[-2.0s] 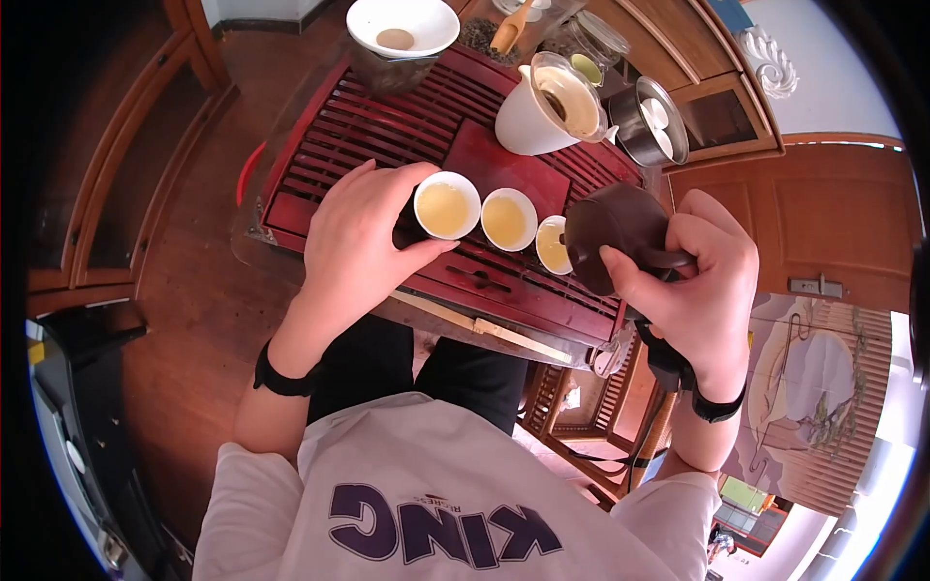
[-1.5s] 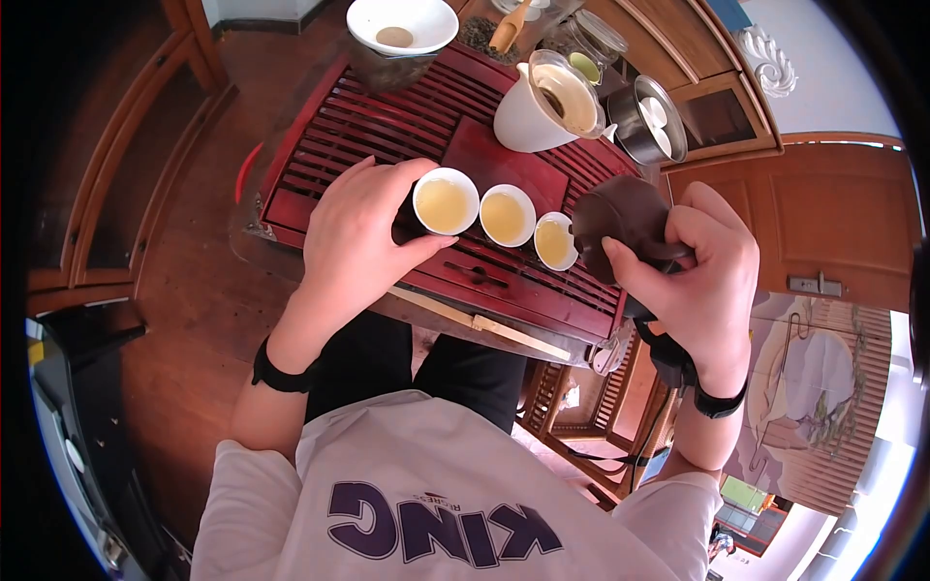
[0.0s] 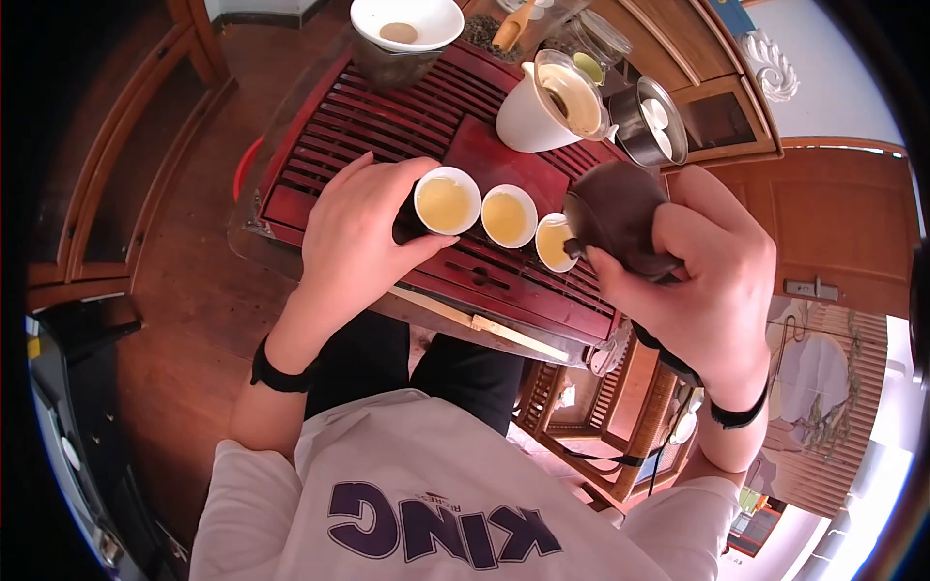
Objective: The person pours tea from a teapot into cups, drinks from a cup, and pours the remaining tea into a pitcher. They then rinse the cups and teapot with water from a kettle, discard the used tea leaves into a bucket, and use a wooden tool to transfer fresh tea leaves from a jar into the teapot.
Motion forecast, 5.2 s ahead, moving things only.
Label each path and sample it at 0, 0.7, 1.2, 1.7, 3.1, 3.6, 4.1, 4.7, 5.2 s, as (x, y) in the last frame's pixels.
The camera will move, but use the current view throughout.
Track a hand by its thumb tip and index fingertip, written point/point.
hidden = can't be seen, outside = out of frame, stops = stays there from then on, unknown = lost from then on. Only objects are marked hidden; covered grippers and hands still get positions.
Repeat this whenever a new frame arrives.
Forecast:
brown clay teapot: (619, 218) (743, 268) (714, 253) (724, 230) (624, 214) (611, 207) stops
small teacup with white interior: (557, 243) (557, 243) (557, 243) (557, 243) (557, 243) (557, 243) (557, 243) (556, 246) (578, 258)
right hand: (616, 254)/(677, 263) (720, 325)/(799, 369) (697, 315)/(771, 356) (692, 312)/(791, 362) (663, 222)/(652, 245) (642, 222)/(630, 237) (595, 282)/(645, 245) (525, 262)/(573, 222) (541, 260)/(588, 237)

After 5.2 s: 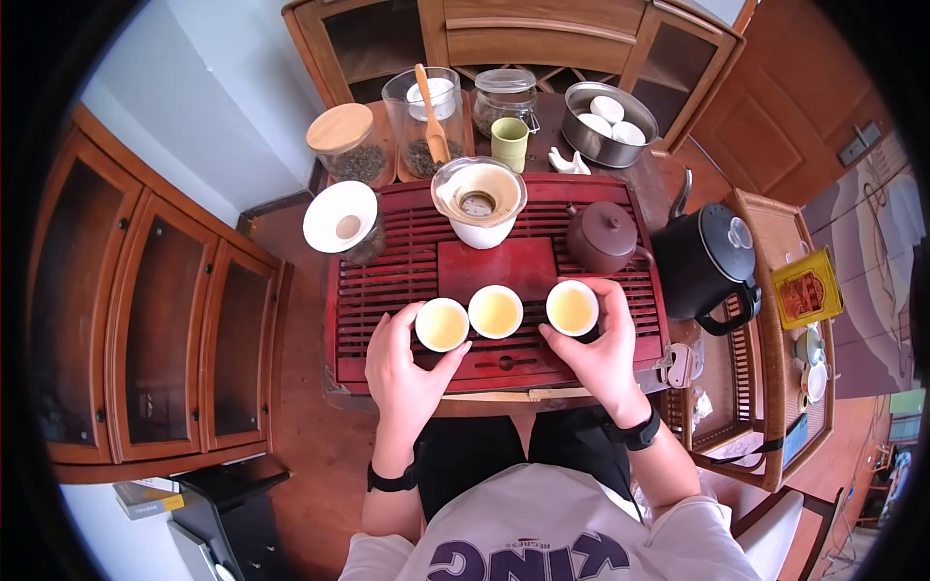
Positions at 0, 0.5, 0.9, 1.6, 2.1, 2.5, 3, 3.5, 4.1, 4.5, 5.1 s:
small teacup with white interior: (442, 325) (444, 328) (444, 327) (444, 328) (442, 326) (421, 320) (407, 205) (430, 165) (446, 155) (474, 167) (398, 232)
small teacup with white interior: (573, 308) (556, 171) (511, 157) (481, 168) (599, 220) (567, 320) stops
left hand: (463, 342)/(423, 308) (464, 343)/(424, 306) (461, 343)/(423, 306) (460, 343)/(423, 306) (460, 341)/(423, 304) (447, 340)/(411, 299) (436, 238)/(397, 183) (451, 194)/(421, 138) (435, 183)/(440, 123) (444, 167)/(483, 137) (432, 261)/(386, 202)
right hand: (544, 326)/(575, 284) (524, 206)/(550, 147) (496, 193)/(505, 132) (509, 171)/(462, 139) (562, 259)/(589, 197) (550, 343)/(571, 292) (548, 344)/(573, 279) (551, 345)/(577, 279) unknown

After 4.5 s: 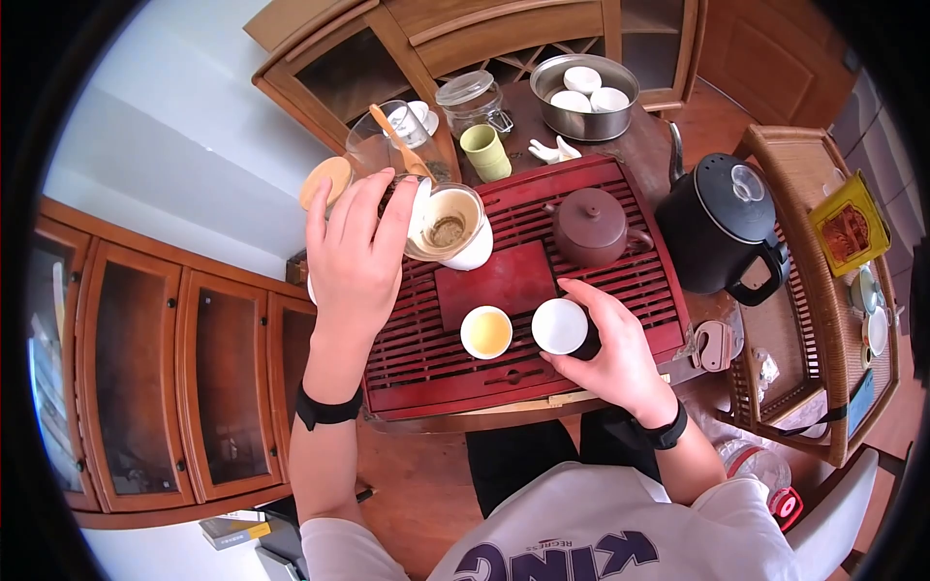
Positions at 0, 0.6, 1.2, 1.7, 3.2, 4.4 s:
small teacup with white interior: (414, 208) (366, 286) (411, 341) (420, 343) (422, 336) hidden
small teacup with white interior: (487, 333) (487, 333) (487, 333) (487, 333) (473, 320) (421, 194)
small teacup with white interior: (561, 327) (560, 324) (559, 317) (556, 317) hidden (519, 341)
left hand: (388, 216)/(410, 178) (402, 304)/(350, 262) (439, 351)/(398, 324) (445, 353)/(400, 324) (449, 348)/(392, 320) unknown
right hand: (552, 354)/(562, 281) (554, 352)/(563, 281) (554, 342)/(564, 276) (549, 344)/(566, 274) (480, 341)/(477, 289) (444, 195)/(410, 182)

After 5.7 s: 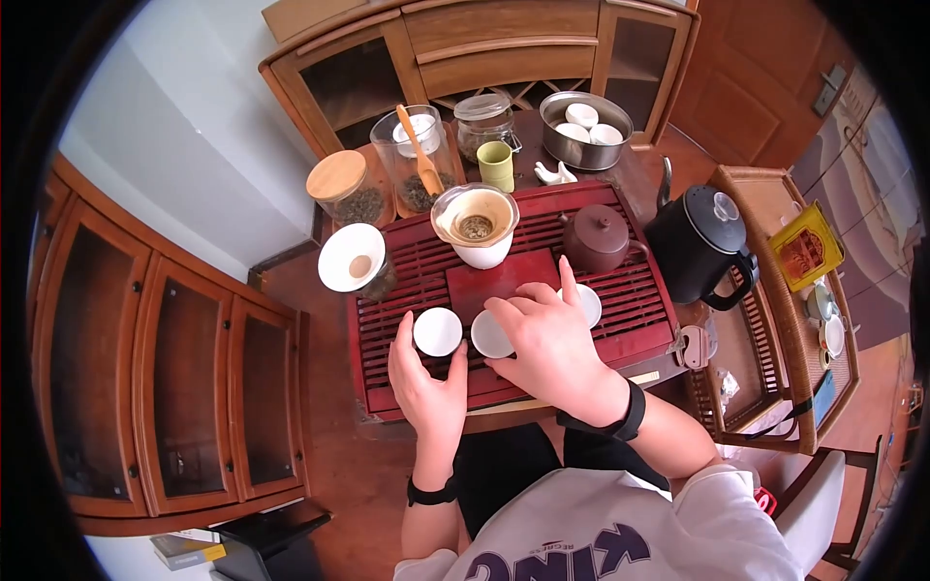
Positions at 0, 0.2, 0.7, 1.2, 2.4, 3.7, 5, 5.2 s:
small teacup with white interior: (584, 305) (584, 305) (584, 305) (584, 305) (584, 305) (557, 314) (547, 317) (547, 317)
right hand: (499, 347)/(497, 311) (497, 348)/(489, 298) (495, 339)/(488, 289) (499, 343)/(490, 290) (527, 315)/(540, 258) (542, 340)/(561, 278) (470, 281)/(451, 176) (471, 270)/(454, 177)

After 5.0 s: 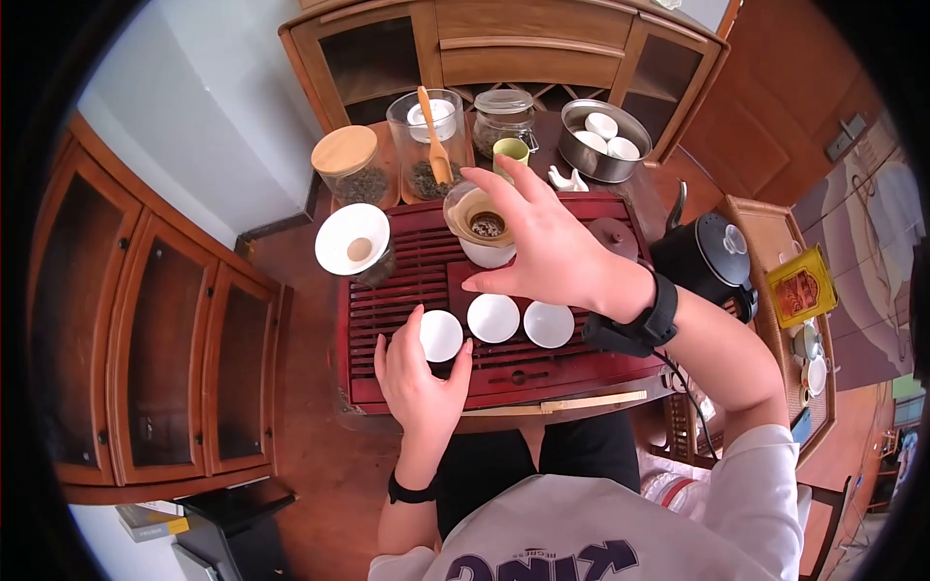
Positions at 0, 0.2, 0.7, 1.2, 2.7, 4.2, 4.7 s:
white pitcher with glass strainer: (484, 225) (484, 224) (484, 222) (483, 219) (473, 290) (460, 307) (466, 295)
right hand: (477, 280)/(473, 168) (478, 268)/(474, 169) (475, 254)/(472, 178) (479, 252)/(482, 177) (490, 306)/(409, 258) (478, 299)/(396, 287) (489, 293)/(399, 271)

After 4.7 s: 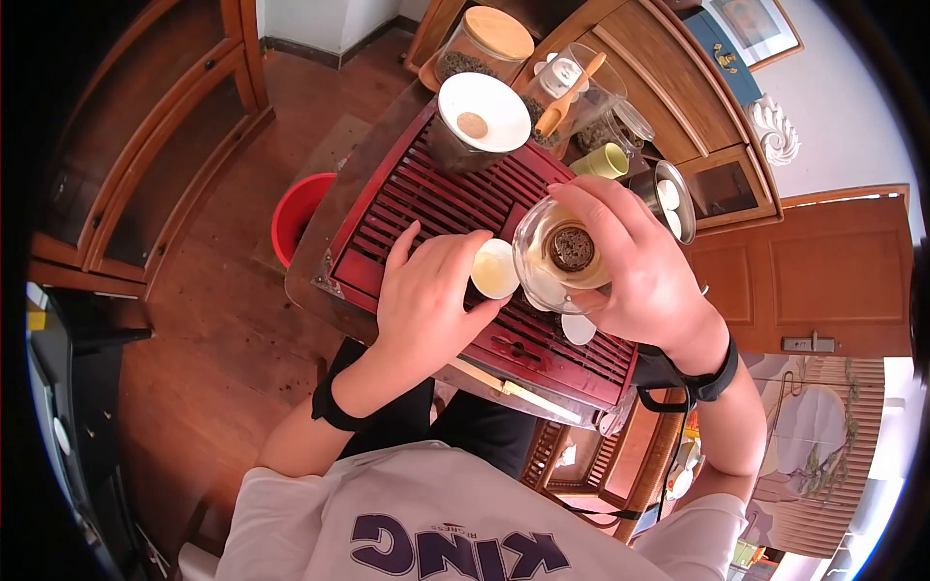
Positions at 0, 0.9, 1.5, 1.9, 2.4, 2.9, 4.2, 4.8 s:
white pitcher with glass strainer: (565, 254) (581, 269) (597, 280) (612, 288) (626, 305) (638, 316) (582, 260) (566, 248)
right hand: (591, 269)/(559, 190) (605, 287)/(577, 214) (620, 298)/(597, 229) (631, 306)/(614, 240) (637, 321)/(631, 261) (652, 327)/(643, 271) (605, 262)/(579, 207) (586, 249)/(557, 199)

